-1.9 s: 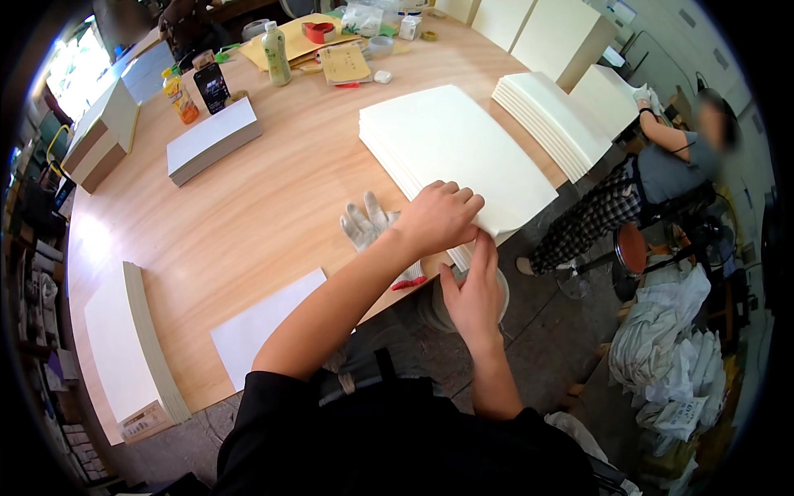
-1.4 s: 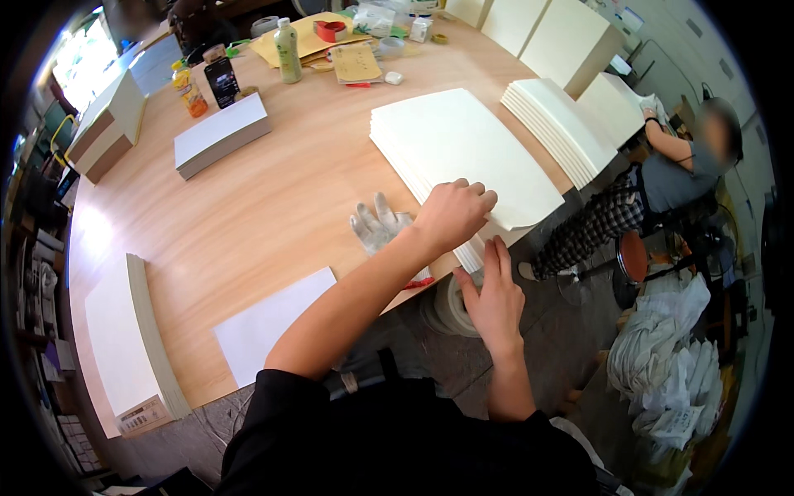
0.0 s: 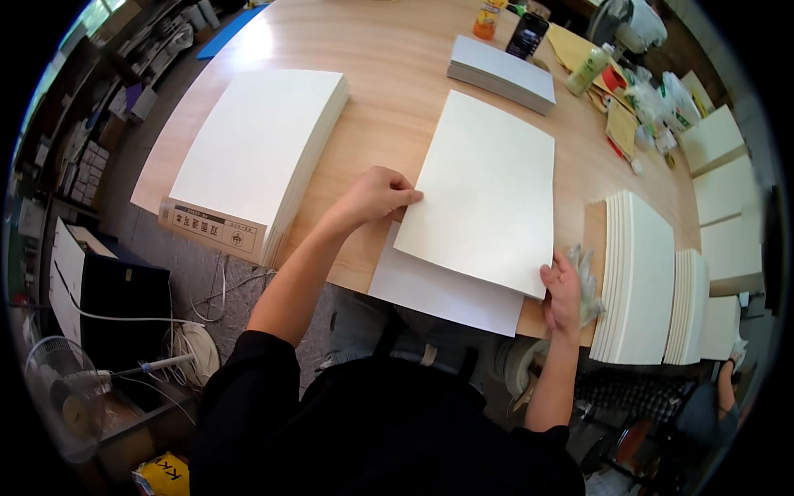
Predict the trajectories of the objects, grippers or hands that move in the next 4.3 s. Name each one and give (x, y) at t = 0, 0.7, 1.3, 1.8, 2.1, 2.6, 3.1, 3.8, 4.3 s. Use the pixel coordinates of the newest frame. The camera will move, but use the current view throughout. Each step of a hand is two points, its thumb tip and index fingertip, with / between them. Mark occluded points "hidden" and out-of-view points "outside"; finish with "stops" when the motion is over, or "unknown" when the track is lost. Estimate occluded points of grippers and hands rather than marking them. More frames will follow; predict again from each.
brown printed cover strip with white back: (447, 290) (447, 290) (447, 290) (447, 290) (447, 290) (447, 290) (476, 295) (465, 262) (472, 262)
left hand: (421, 193)/(410, 202) (400, 200)/(391, 201) (369, 271)/(376, 237) (369, 270)/(376, 239) (369, 270)/(376, 240) (408, 269)/(407, 222) (446, 308)/(485, 260) (429, 249)/(412, 230) (448, 246)/(492, 239)
right hand: (542, 266)/(542, 244) (530, 262)/(534, 246) (527, 272)/(528, 266) (526, 272)/(527, 265) (527, 271)/(528, 264) (528, 271)/(529, 265) (519, 310)/(530, 284) (500, 268)/(517, 273) (511, 264)/(524, 266)

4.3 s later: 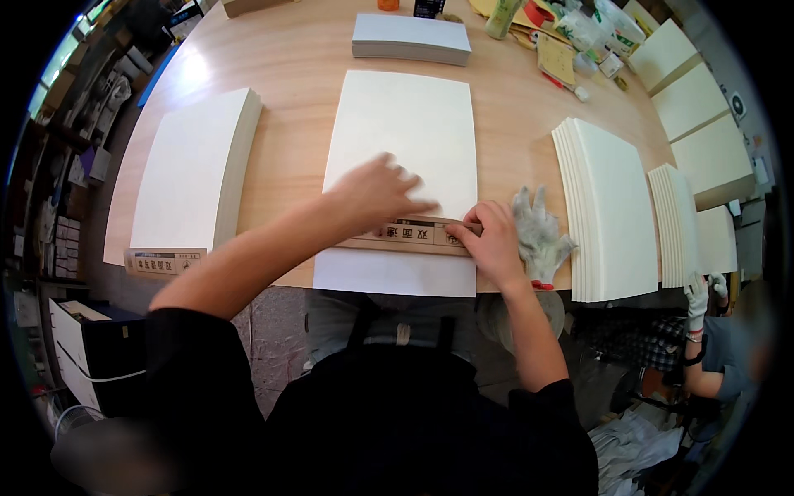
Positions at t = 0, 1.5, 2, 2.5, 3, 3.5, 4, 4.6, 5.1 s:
cream paper pad: (404, 149) (404, 149) (404, 149) (404, 129) (188, 148) (187, 186) (204, 186) (194, 191) (196, 186)
brown printed cover strip with white back: (403, 236) (409, 238) (405, 236) (420, 175) (190, 246) (187, 261) (199, 270) (182, 282) (180, 279)
white work glove with red cuff: (540, 237) (362, 238) (528, 231) (536, 237) stops
left hand: (386, 224)/(429, 205) (415, 211)/(453, 230) (370, 256)/(395, 234) (355, 150)/(350, 147) (152, 257)/(141, 238) (159, 275)/(142, 252) (122, 275)/(134, 250) (124, 288)/(133, 258) (127, 283)/(134, 255)
right hand: (456, 226)/(471, 225) (330, 268)/(326, 259) (524, 248)/(521, 240) (492, 161)/(478, 171) (262, 117)/(261, 98) (220, 154)/(226, 163) (295, 70)/(289, 84) (249, 74)/(238, 98) (257, 73)/(248, 92)

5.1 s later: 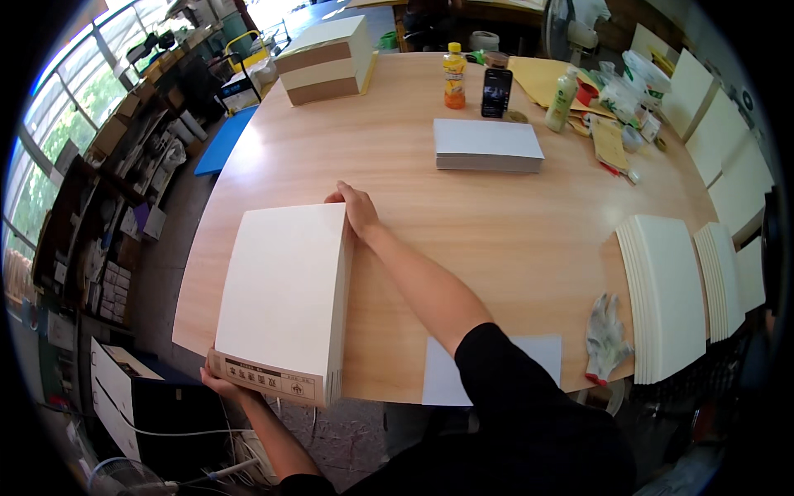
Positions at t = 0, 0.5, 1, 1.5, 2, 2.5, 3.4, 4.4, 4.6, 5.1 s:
cream paper pad: (671, 294) (671, 294) (671, 294) (679, 292) (672, 278) (627, 252) (503, 285) (488, 275) (487, 277) (491, 281)
left hand: (200, 369)/(209, 344) (319, 397)/(317, 347) (650, 359)/(663, 345) (656, 357)/(664, 350) (669, 297)/(667, 282) (594, 214)/(595, 199) (452, 309)/(452, 303) (429, 307)/(420, 308) (421, 315)/(411, 313) (414, 376)/(410, 350)
right hand: (341, 181)/(331, 198) (558, 312)/(558, 308) (617, 391)/(631, 379) (608, 394)/(624, 387) (622, 392)/(629, 388) (652, 378)/(660, 362) (579, 332)/(558, 318) (561, 325)/(557, 307) (560, 327)/(555, 313) (555, 331)/(554, 326)

